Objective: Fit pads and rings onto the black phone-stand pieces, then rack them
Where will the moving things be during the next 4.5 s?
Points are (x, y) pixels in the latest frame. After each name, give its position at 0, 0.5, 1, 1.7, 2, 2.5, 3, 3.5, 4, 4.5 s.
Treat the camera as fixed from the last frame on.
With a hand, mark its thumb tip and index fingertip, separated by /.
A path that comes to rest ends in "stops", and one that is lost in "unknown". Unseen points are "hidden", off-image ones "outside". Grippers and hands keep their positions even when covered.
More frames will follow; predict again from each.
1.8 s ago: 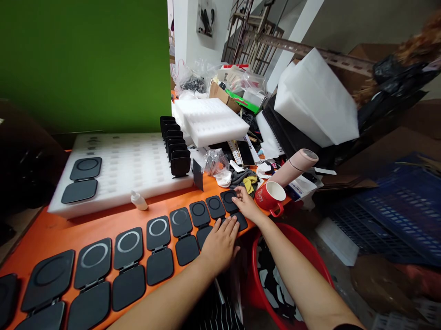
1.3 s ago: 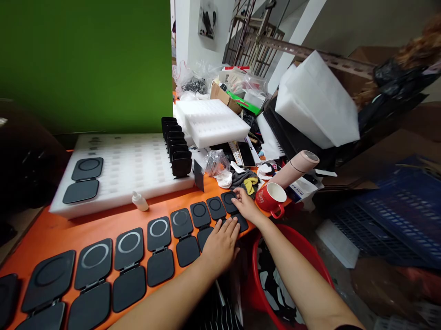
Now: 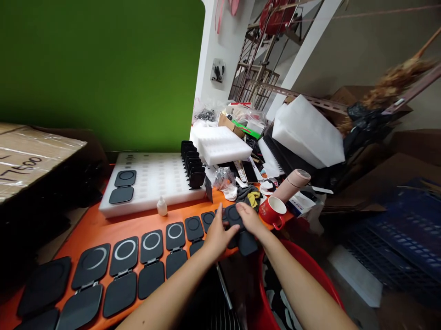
black hinged phone stand: (241, 230) (171, 217) (145, 145) (160, 136) (170, 140) (173, 147) (172, 148) (172, 148) (172, 148) hidden
black hinged phone stand: (226, 220) (227, 226) (184, 133) (174, 144) (174, 143) (173, 141) (173, 141) (173, 141) (173, 141) hidden
black hinged phone stand: (196, 238) (196, 238) (196, 238) (196, 238) (196, 238) (196, 238) (196, 238) (201, 252) (197, 213) (175, 152)
black hinged phone stand: (123, 186) (123, 186) (123, 186) (123, 186) (123, 186) (124, 187) (124, 188) (123, 185) (147, 162) (153, 159)
left hand: (233, 228)/(225, 207) (167, 206)/(164, 206) (143, 140)/(144, 137) (158, 133)/(162, 131) (168, 137)/(171, 135) (177, 146)/(178, 147) (132, 184)/(133, 171) (129, 173)/(131, 170) (145, 156)/(150, 154) (152, 155)/(155, 156)
right hand: (237, 204)/(233, 211) (219, 219)/(222, 213) (194, 130)/(192, 130) (175, 141)/(173, 140) (176, 137)/(172, 138) (179, 146)/(180, 146) (144, 179)/(145, 178) (190, 249)/(186, 220) (191, 190)/(190, 192) (172, 142)/(172, 144)

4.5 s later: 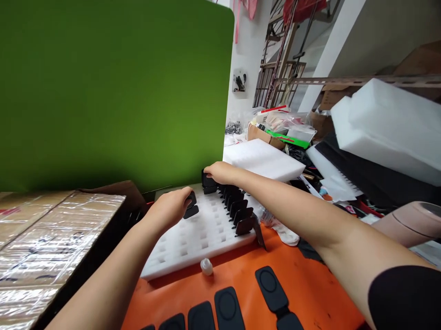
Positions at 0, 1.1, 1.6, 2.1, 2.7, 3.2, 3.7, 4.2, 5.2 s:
black hinged phone stand: (278, 304) (278, 304) (290, 327) (221, 198) (214, 188) hidden hidden hidden hidden
black hinged phone stand: (228, 311) (228, 311) outside (216, 269) (198, 200) (212, 196) (216, 199) stops
black hinged phone stand: (201, 318) (201, 318) (201, 318) (201, 318) (201, 318) (201, 318) (201, 318) (201, 318) outside
black hinged phone stand: (172, 324) (172, 324) (172, 324) (172, 324) (172, 324) (172, 324) (172, 324) (172, 324) outside
black hinged phone stand: (190, 205) (214, 190) (212, 190) hidden hidden hidden hidden hidden hidden
left hand: (189, 200)/(192, 200) (211, 188)/(213, 185) outside/(229, 292) unknown
right hand: (207, 176)/(207, 177) (250, 231)/(243, 229) (278, 316)/(268, 285) (221, 181)/(216, 179) (210, 179)/(209, 180) (211, 193)/(210, 194) (224, 190)/(224, 194) outside/(212, 318) outside/(203, 307)

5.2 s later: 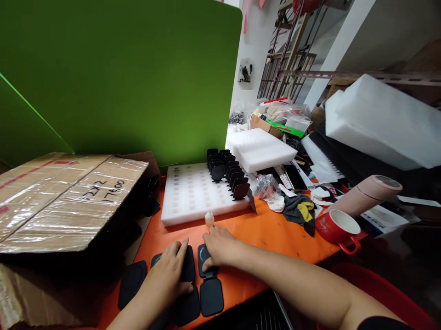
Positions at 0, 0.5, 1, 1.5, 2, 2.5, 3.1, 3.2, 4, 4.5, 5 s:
black hinged phone stand: (209, 277) (210, 282) (226, 192) (221, 172) hidden hidden hidden hidden hidden hidden hidden
black hinged phone stand: (187, 287) (189, 304) (174, 254) (211, 177) (222, 177) (219, 181) (219, 181) (219, 181) hidden hidden hidden
black hinged phone stand: (156, 262) (156, 262) (156, 262) (156, 262) (156, 262) (156, 281) (155, 301) (158, 297) (222, 181) hidden hidden
black hinged phone stand: (132, 285) (132, 285) (132, 285) hidden hidden hidden (138, 287) (140, 286) (205, 178) (222, 186) (226, 191)
left hand: (182, 284)/(186, 240) (188, 301)/(190, 253) (170, 236)/(174, 234) (211, 166)/(213, 166) (224, 168)/(225, 168) (212, 175)/(215, 167) (143, 289)/(131, 272) (141, 288)/(121, 274) (205, 171)/(201, 167) (223, 182)/(224, 179) (226, 189)/(225, 191)
right hand: (201, 275)/(207, 243) (204, 278)/(206, 243) (231, 182)/(226, 183) (219, 168)/(218, 168) (228, 161)/(221, 164) (226, 181)/(220, 176) (154, 300)/(159, 258) (156, 299)/(164, 261) (222, 174)/(222, 176) (231, 179)/(223, 180) (230, 186)/(230, 188)

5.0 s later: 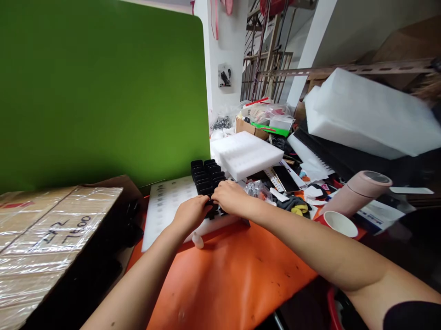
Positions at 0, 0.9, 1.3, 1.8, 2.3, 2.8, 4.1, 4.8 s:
black stand piece with silver dots: hidden hidden hidden hidden hidden hidden (139, 292) outside
left hand: (210, 206)/(210, 209) (181, 323)/(184, 300) (179, 329)/(183, 304) (167, 315)/(171, 301) (128, 240)/(134, 237) (122, 259)/(129, 252) (145, 303)/(122, 286) outside/(178, 314)
right hand: (214, 203)/(215, 204) (236, 271)/(235, 271) (236, 271)/(234, 271) (236, 269)/(235, 271) stops

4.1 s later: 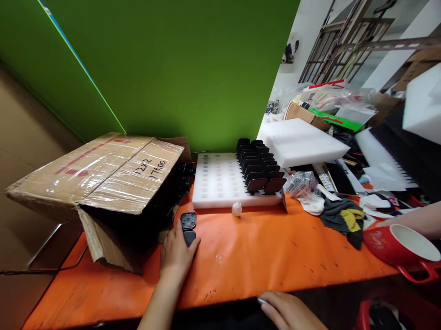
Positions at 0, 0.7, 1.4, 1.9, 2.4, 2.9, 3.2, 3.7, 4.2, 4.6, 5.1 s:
black stand piece with silver dots: (188, 229) (222, 263) (225, 262) (225, 264) (224, 270) (226, 274) (222, 274) (221, 273) (215, 272) (220, 292) (219, 282)
slim silver metal tool: hidden hidden hidden hidden hidden (237, 270) (233, 272) (227, 275) (238, 292) (243, 301) (241, 305)
left hand: (193, 238)/(176, 221) (224, 285)/(221, 254) (233, 288)/(228, 262) (231, 290)/(226, 258) (230, 288)/(224, 260) (217, 303)/(225, 274) (224, 281)/(225, 265) (218, 283)/(226, 261) (218, 274)/(222, 269) (216, 298)/(230, 278) (220, 285)/(224, 271)

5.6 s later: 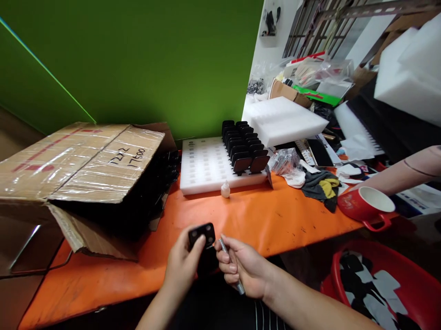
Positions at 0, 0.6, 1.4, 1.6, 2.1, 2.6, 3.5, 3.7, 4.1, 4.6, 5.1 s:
black stand piece with silver dots: (204, 246) (199, 234) stops
black stand piece with silver dots: hidden hidden (189, 252) (209, 249) (219, 238) (226, 238) (230, 246) (231, 242) (228, 245) (231, 257) (219, 245)
slim silver metal tool: (231, 263) (244, 250) (240, 232) (232, 250) (233, 246) (235, 241) hidden hidden hidden (250, 260) (244, 263)
left hand: (203, 236)/(203, 226) (160, 202)/(157, 197) (186, 229)/(177, 221) (203, 228)/(201, 225) (225, 251)/(222, 230) (226, 259)/(227, 231) (236, 270)/(231, 233) (231, 266)/(230, 233) (234, 250)/(234, 237) (227, 264)/(237, 245) (226, 244)/(224, 247)
right hand: (221, 235)/(219, 247) (236, 227)/(233, 238) (227, 233)/(225, 231) (220, 254)/(225, 257) (227, 236)/(225, 243) (223, 242)/(229, 246) (231, 230)/(231, 243) (234, 233)/(236, 246) (234, 234)/(234, 249) (235, 244)/(242, 258) (235, 244)/(231, 259)

